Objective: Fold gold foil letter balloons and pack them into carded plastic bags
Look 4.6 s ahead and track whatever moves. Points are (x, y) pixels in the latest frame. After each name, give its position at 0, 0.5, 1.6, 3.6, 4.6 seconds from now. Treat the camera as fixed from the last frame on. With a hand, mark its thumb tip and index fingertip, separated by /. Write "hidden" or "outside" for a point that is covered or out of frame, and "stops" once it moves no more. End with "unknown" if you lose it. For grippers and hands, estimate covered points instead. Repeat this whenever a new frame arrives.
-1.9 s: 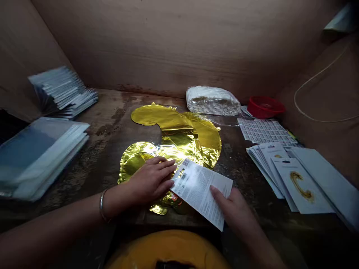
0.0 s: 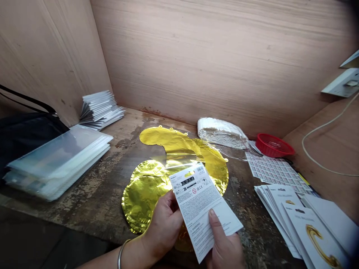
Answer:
white printed backing card: (205, 209) (201, 213) (198, 183) (191, 191) (191, 182)
clear plastic bag: (188, 170) (194, 188) (198, 181) (191, 191) (191, 185)
left hand: (200, 205)/(196, 192) (191, 185)/(199, 194) (202, 215)/(203, 209) (189, 213)/(193, 195) (197, 202)/(187, 204)
right hand: (211, 210)/(205, 202) (214, 217)/(204, 223) (205, 224)/(197, 211) (224, 128)/(225, 129) (242, 259)/(243, 268)

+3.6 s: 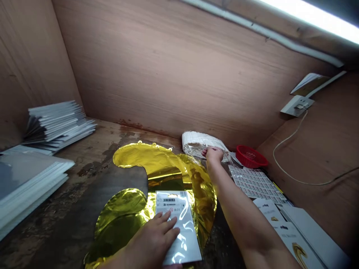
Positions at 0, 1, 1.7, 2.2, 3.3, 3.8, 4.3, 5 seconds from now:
white printed backing card: (178, 226) (178, 219) (175, 225) (178, 231) (172, 232) stops
clear plastic bag: (178, 226) (178, 224) (175, 232) (179, 238) (169, 238) stops
white straw: hidden outside (194, 249) (199, 264) hidden hidden hidden hidden
left hand: (177, 261)/(181, 230) (187, 249)/(175, 253) (182, 245)/(186, 209) (183, 252)/(187, 215) outside outside outside outside
right hand: (209, 143)/(209, 144) outside (205, 261)/(203, 267) outside/(200, 264) outside outside outside outside

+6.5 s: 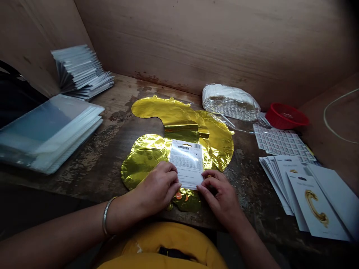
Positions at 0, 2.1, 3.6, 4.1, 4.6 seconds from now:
gold foil letter balloon: (191, 138) (169, 161) (183, 161) (184, 165) (199, 142)
left hand: (179, 183)/(176, 188) (144, 154)/(152, 147) (171, 162)/(168, 169) (179, 173)/(167, 166) (177, 199)/(177, 189)
right hand: (201, 185)/(202, 191) (184, 169)/(178, 162) (195, 169)/(197, 178) (187, 168)/(189, 174) (214, 130)/(211, 134)

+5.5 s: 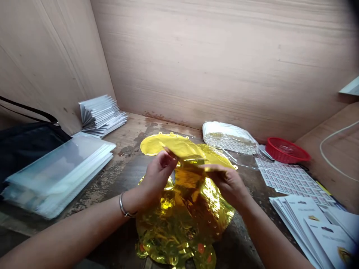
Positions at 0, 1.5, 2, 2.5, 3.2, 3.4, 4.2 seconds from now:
gold foil letter balloon: (196, 183) (199, 230) (215, 244) (204, 205) (201, 199) stops
left hand: (181, 164)/(178, 163) (181, 159)/(186, 154) (205, 224)/(217, 214) (193, 255)/(196, 247) (186, 245)/(193, 226) (189, 232)/(191, 216) (182, 199)/(178, 175)
right hand: (210, 170)/(205, 172) outside outside (229, 215)/(223, 218) (203, 176)/(205, 177) (202, 177)/(205, 181) (202, 176)/(205, 181)

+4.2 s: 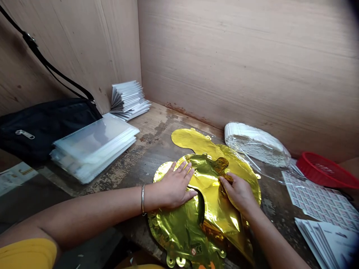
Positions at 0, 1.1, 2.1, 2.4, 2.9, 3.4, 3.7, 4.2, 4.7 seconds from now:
gold foil letter balloon: (218, 198) (216, 196) (222, 204) (225, 203) (222, 201) (222, 199) (223, 199) (216, 194) (218, 194)
left hand: (198, 195)/(195, 171) (205, 192)/(205, 172) (214, 206)/(206, 172) (215, 216)/(207, 171) (215, 217)/(207, 171) unknown
right hand: (221, 176)/(222, 182) (242, 219)/(242, 202) (206, 263)/(200, 228) (276, 246)/(281, 238) (258, 244)/(258, 232) (228, 240)/(219, 219) (227, 235)/(218, 220) (228, 238)/(217, 220) (235, 249)/(230, 222)

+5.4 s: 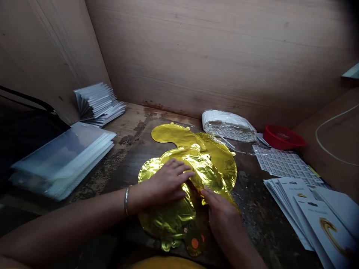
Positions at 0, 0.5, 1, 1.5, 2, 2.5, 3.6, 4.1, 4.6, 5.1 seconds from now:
gold foil letter balloon: (199, 176) (193, 182) (204, 208) (202, 184) (198, 187) (201, 186) (199, 186) (198, 188) (200, 201) (200, 190)
left hand: (188, 193)/(193, 178) (175, 202)/(172, 207) (181, 255)/(192, 216) (176, 189)/(178, 175) (177, 192)/(183, 191) (204, 204)/(211, 191) (181, 208)/(192, 205) (187, 209)/(187, 210) (205, 257)/(200, 235) (193, 199)/(188, 190)
right hand: (213, 203)/(199, 191) (227, 194)/(223, 174) (212, 223)/(206, 218) (216, 201)/(216, 208) (216, 198)/(219, 207) (217, 199)/(218, 205) (206, 200)/(206, 184) (206, 200)/(206, 183) (210, 224)/(200, 216) (214, 205)/(214, 214)

